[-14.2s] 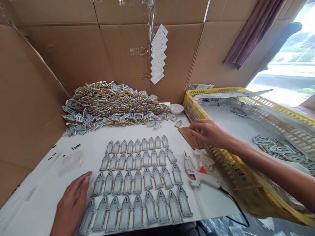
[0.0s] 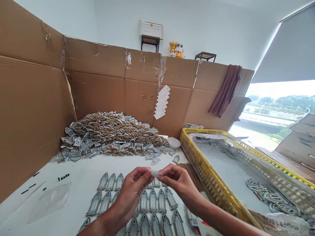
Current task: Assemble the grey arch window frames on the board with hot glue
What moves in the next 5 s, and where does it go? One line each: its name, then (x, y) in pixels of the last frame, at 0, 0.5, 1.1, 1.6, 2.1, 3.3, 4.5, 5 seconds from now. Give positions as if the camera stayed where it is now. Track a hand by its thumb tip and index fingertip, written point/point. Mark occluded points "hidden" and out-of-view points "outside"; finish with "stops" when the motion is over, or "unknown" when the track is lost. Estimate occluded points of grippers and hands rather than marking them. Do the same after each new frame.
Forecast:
small translucent white plastic piece: (155, 173) (154, 178) (155, 177) (156, 178) (156, 179) (154, 182) hidden hidden
left hand: (151, 172)/(150, 173) (154, 176)/(152, 167) stops
right hand: (158, 178)/(159, 177) (157, 184)/(157, 185) (155, 192)/(157, 183) (157, 189)/(157, 183) (159, 188)/(158, 183) (155, 200)/(148, 180) unknown

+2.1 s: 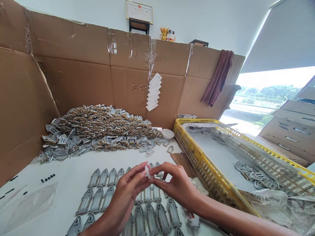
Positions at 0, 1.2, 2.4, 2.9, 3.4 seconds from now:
right hand: (150, 181)/(150, 176) (146, 193)/(139, 173) unknown

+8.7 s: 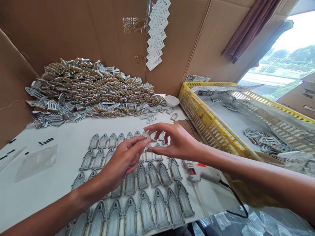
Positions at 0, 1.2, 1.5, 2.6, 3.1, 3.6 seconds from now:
small translucent white plastic piece: (147, 140) (146, 135) (146, 135) (71, 122) (72, 127) (70, 126)
left hand: (152, 139)/(150, 146) (148, 136)/(146, 146) (148, 136)/(147, 144) (76, 126)/(73, 125) (74, 130)/(71, 127) (70, 130)/(68, 127)
right hand: (150, 149)/(145, 132) (149, 145)/(146, 130) (149, 143)/(146, 130) (163, 148)/(160, 143) (162, 151)/(160, 146) (162, 149)/(162, 147)

